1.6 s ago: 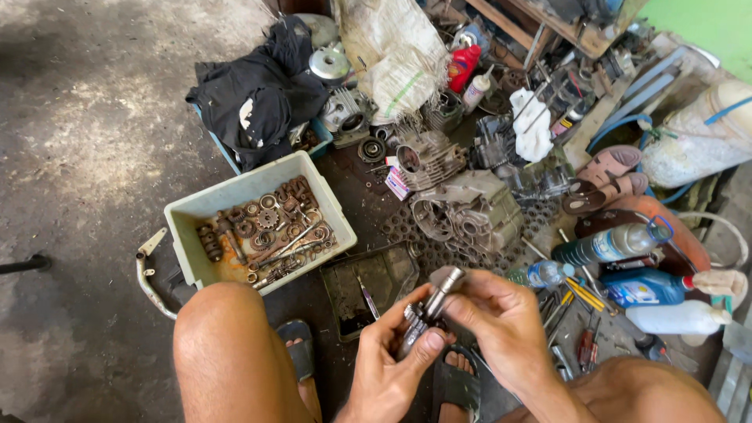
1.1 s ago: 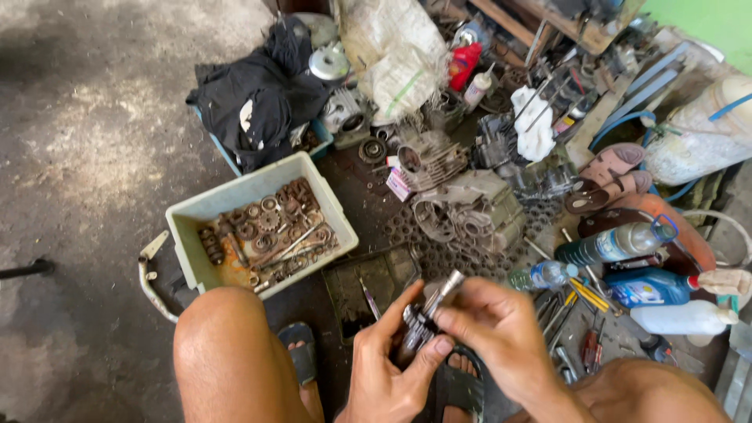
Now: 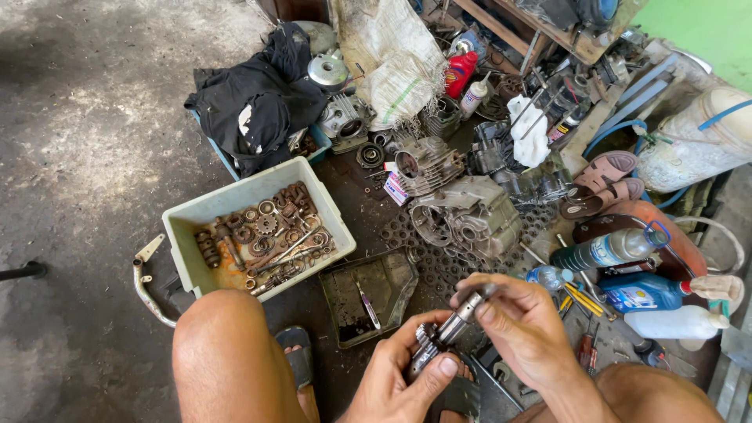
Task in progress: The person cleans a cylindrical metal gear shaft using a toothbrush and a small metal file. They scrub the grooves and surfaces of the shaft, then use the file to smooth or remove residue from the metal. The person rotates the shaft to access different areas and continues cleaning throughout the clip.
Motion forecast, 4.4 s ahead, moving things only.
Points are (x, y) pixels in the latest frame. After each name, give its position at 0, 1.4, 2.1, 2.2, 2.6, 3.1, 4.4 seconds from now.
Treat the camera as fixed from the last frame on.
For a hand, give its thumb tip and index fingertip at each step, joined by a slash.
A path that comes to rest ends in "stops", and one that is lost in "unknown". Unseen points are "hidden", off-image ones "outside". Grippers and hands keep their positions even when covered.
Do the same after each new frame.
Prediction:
metal gear shaft: (444, 335) (439, 328) (443, 314) (453, 298) (426, 310) (421, 298) (431, 315)
small piece of sandpaper: (479, 290) (469, 291) hidden hidden hidden hidden (502, 306)
left hand: (448, 351)/(454, 336) (449, 344)/(452, 316) (421, 335)/(430, 280) (409, 313)/(440, 271) (443, 344)/(444, 294) (422, 323)/(421, 268) (442, 350)/(438, 301)
right hand: (476, 314)/(462, 291) (487, 294)/(463, 280) (473, 313)/(454, 291) (478, 307)/(456, 277) (475, 313)/(464, 293) (449, 305)/(434, 265) (466, 314)/(462, 301)

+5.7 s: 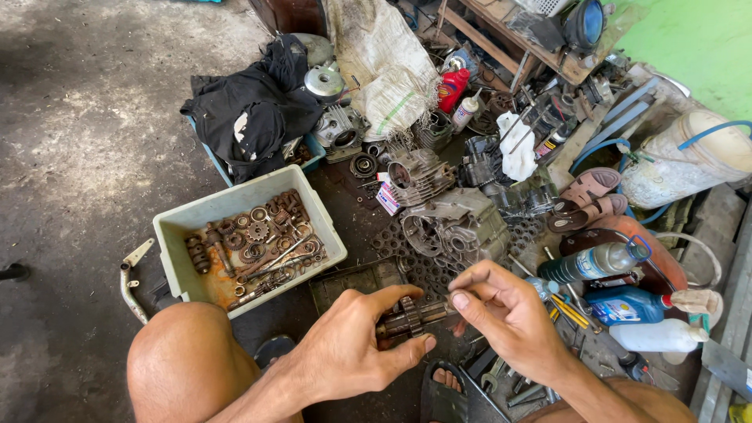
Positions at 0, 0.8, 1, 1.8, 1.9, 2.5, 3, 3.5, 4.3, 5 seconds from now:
metal gear shaft: (419, 316) (415, 316) (417, 315) (416, 314) (415, 312) (416, 305) (431, 274) (418, 278) (420, 280) (428, 282)
left hand: (431, 342)/(422, 302) (428, 342)/(422, 303) (423, 341)/(417, 284) (420, 342)/(415, 282) (422, 340)/(417, 286) (418, 335)/(410, 270) (422, 305)/(430, 238) (429, 311)/(439, 264) (425, 309)/(432, 257) (427, 311)/(432, 248)
right hand: (456, 300)/(450, 298) (452, 315)/(448, 308) (450, 311)/(450, 311) (446, 311)/(441, 305) (446, 316)/(444, 308) (449, 306)/(440, 294) (458, 264)/(459, 281) (459, 290)/(461, 282) (453, 289)/(456, 279) (460, 290)/(465, 286)

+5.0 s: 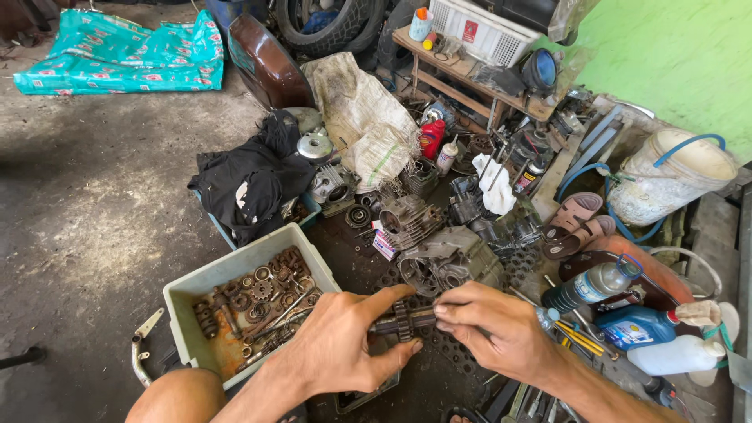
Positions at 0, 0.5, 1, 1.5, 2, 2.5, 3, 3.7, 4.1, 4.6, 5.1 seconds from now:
right hand: (440, 324)/(444, 319) (443, 298)/(449, 310) (443, 308)/(445, 308) (449, 326)/(450, 316) (452, 323)/(450, 309) (457, 321)/(453, 308) (458, 325)/(456, 307) (460, 320)/(456, 310) (458, 323)/(456, 314) stops

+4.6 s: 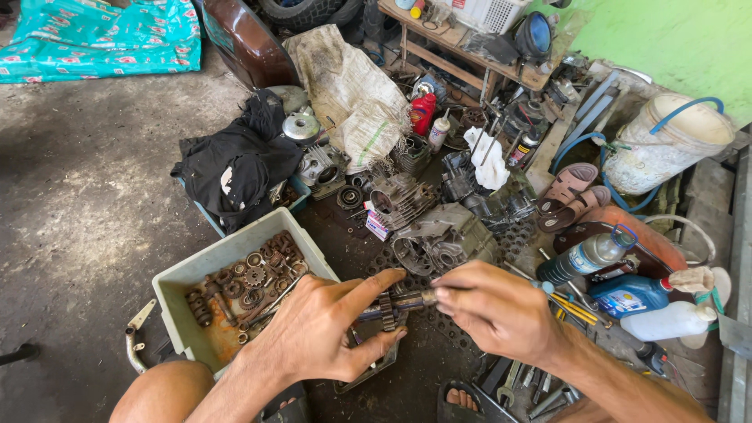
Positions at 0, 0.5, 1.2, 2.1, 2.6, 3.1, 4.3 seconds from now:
metal gear shaft: (398, 303) (398, 305) (397, 308) (395, 310) (401, 313) (403, 319) (399, 315)
left hand: (400, 334)/(403, 273) (398, 335)/(402, 272) (399, 332)/(403, 281) (404, 333)/(407, 292) (410, 339)/(411, 288) (409, 349)/(408, 300) (413, 333)/(414, 305)
right hand: (443, 310)/(442, 298) (444, 307)/(446, 301) (440, 308)/(437, 297) (430, 310)/(426, 299) (434, 311)/(431, 296) (440, 319)/(441, 313) (437, 311)/(433, 300)

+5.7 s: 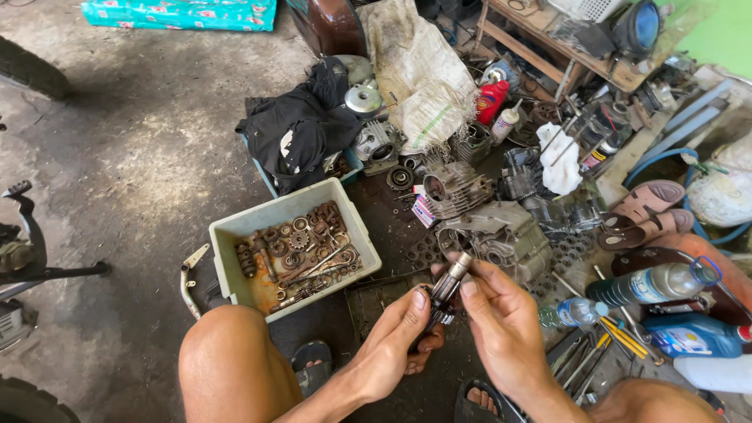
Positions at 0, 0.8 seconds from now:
metal gear shaft: (443, 293) (422, 328)
left hand: (423, 292)/(443, 317) (406, 348)/(389, 333)
right hand: (465, 287)/(452, 255) (430, 344)/(421, 322)

